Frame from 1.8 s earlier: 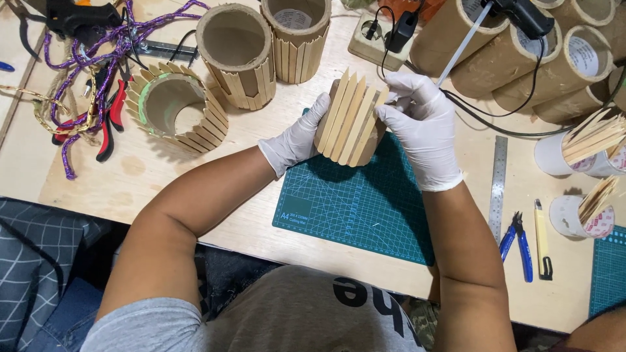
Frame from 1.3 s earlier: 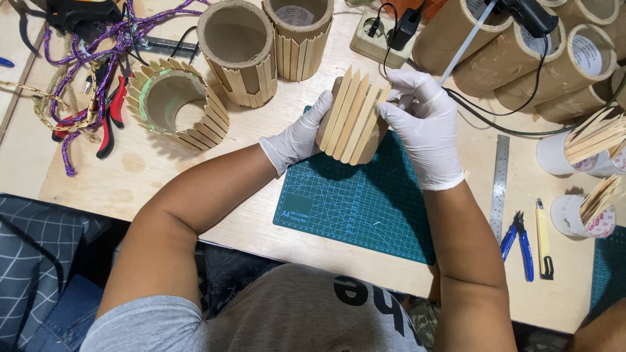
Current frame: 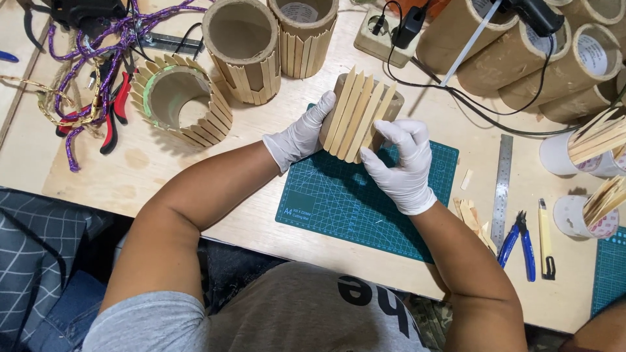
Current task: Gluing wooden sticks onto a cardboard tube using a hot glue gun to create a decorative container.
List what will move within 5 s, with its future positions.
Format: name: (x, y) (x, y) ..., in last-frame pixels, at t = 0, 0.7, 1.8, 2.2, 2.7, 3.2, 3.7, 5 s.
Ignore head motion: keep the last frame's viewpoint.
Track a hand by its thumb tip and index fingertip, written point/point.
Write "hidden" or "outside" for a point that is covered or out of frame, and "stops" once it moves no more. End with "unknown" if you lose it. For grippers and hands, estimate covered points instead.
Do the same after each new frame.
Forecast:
left hand: (341, 87)/(353, 102) (344, 100)/(355, 69) (340, 80)/(354, 96) (336, 83)/(352, 98) (338, 80)/(358, 93) (336, 81)/(355, 96) (337, 81)/(356, 93) (342, 87)/(363, 94)
right hand: (360, 147)/(378, 121) (393, 134)/(409, 90) (357, 145)/(382, 97) (360, 147)/(381, 102) (369, 144)/(369, 129) (370, 138)/(369, 126) (364, 141)/(372, 118) (361, 163)/(400, 85)

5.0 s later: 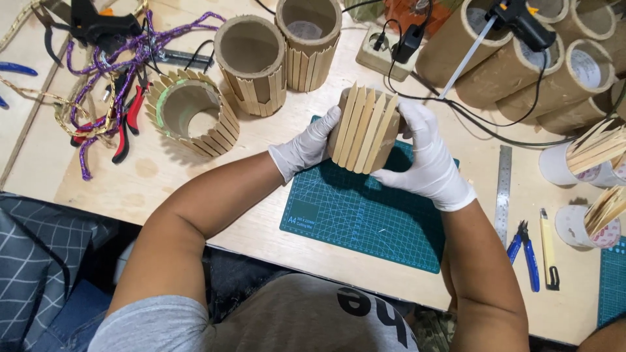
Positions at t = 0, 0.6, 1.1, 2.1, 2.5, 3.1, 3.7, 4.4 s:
cardboard tube partly covered with sticks: (364, 129) (371, 122) stops
black hot glue gun with long glue stick: (523, 23) (523, 23) outside (425, 159) (422, 163) (416, 162) stops
left hand: (346, 101)/(365, 108) (368, 129)/(363, 91) (364, 132)/(364, 93) (371, 131)/(362, 89) (374, 130)/(365, 86) (372, 132)/(361, 90) stops
right hand: (364, 174)/(401, 99) (437, 101)/(464, 46) (510, 23)/(536, 9) (406, 176)/(407, 169) (404, 179)/(406, 165) (402, 179)/(404, 168) stops

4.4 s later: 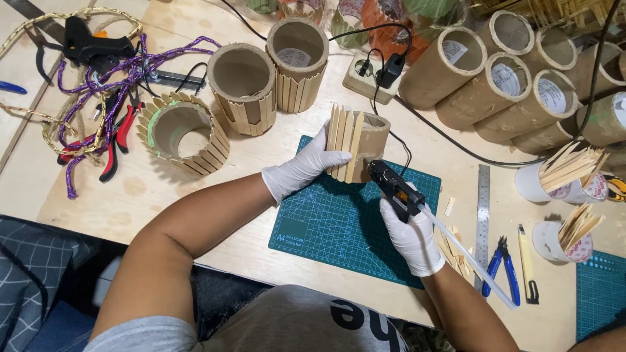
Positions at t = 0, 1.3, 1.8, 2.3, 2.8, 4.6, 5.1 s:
cardboard tube partly covered with sticks: (357, 145) (356, 145) (355, 144) (350, 143) (363, 146) (451, 173) (444, 159)
black hot glue gun with long glue stick: (395, 189) (394, 189) (396, 194) (481, 36) (477, 46) stops
left hand: (355, 157)/(346, 118) (353, 159)/(345, 118) (351, 154)/(343, 115) (344, 152)/(347, 114) (363, 155)/(368, 115) (455, 185)/(465, 153) (444, 169)/(449, 136)
right hand: (381, 200)/(386, 190) (380, 200)/(387, 190) (395, 208)/(400, 201) (470, 60)/(495, 33) (539, 124)/(534, 115) unknown

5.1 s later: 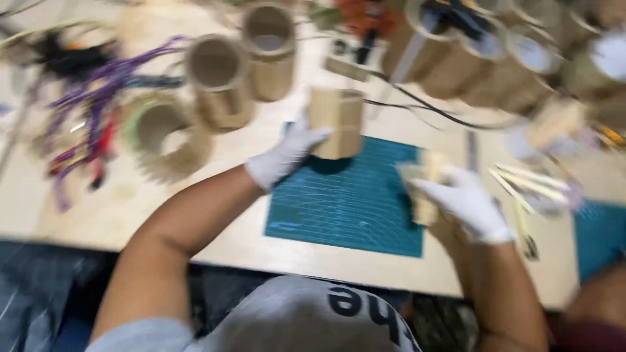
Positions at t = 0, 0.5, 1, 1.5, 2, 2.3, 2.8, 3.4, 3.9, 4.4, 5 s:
cardboard tube partly covered with sticks: (335, 123) (243, 138) (242, 141) (242, 142) (241, 145) (245, 143) (247, 144) (249, 146) (244, 147) stops
bunch of pointed wooden sticks: (424, 186) (308, 201) stops
small bunch of pointed wooden sticks: (528, 184) (418, 138) (419, 135) (322, 195) (264, 214) stops
single pointed wooden stick: hidden hidden hidden (340, 179) (316, 171) (255, 140) (254, 143) (251, 146) stops
left hand: (337, 132)/(332, 101) (245, 139)/(233, 110) (244, 139)/(230, 110) (234, 154)/(233, 118) (231, 156)/(232, 119) (246, 148)/(232, 118) (248, 150)/(233, 120) (249, 154)/(234, 122) stops
right hand: (418, 187)/(417, 173) (422, 148)/(424, 124) (430, 143)/(435, 141) (334, 179)/(331, 171) (313, 166)/(302, 131) (249, 132)/(252, 90) (248, 133)/(246, 101) (241, 136)/(237, 101) stops

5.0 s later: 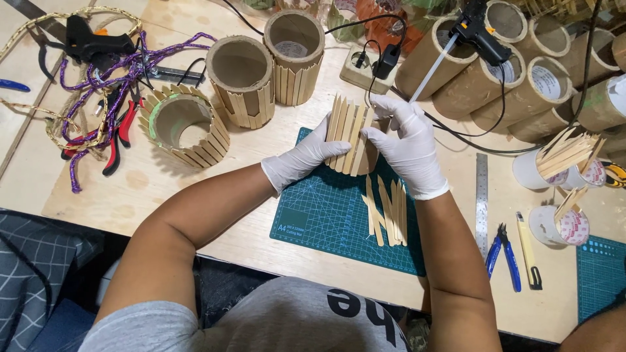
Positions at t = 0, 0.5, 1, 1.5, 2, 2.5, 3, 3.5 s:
cardboard tube partly covered with sticks: (352, 137) (351, 136) (351, 135) (356, 135) (355, 136) (355, 136) (353, 132) (350, 120)
black hot glue gun with long glue stick: (481, 33) (481, 33) (481, 33) (481, 33) (481, 33) (481, 33) (481, 33) (483, 15)
single pointed wooden stick: (362, 140) (361, 139) (361, 139) (361, 141) (363, 141) (363, 141) (352, 134) (346, 125)
left hand: (353, 146)/(347, 110) (353, 145)/(346, 110) (352, 145)/(346, 110) (354, 145)/(349, 109) (355, 148)/(348, 109) (357, 147)/(351, 103) (353, 137)/(344, 89) (342, 131)/(344, 97)
right hand: (363, 130)/(374, 94) (361, 127)/(373, 92) (359, 126)/(373, 93) (364, 148)/(372, 130) (357, 154)/(367, 134) (357, 157)/(368, 134) (481, 70)/(476, 44) (486, 33)/(504, 9)

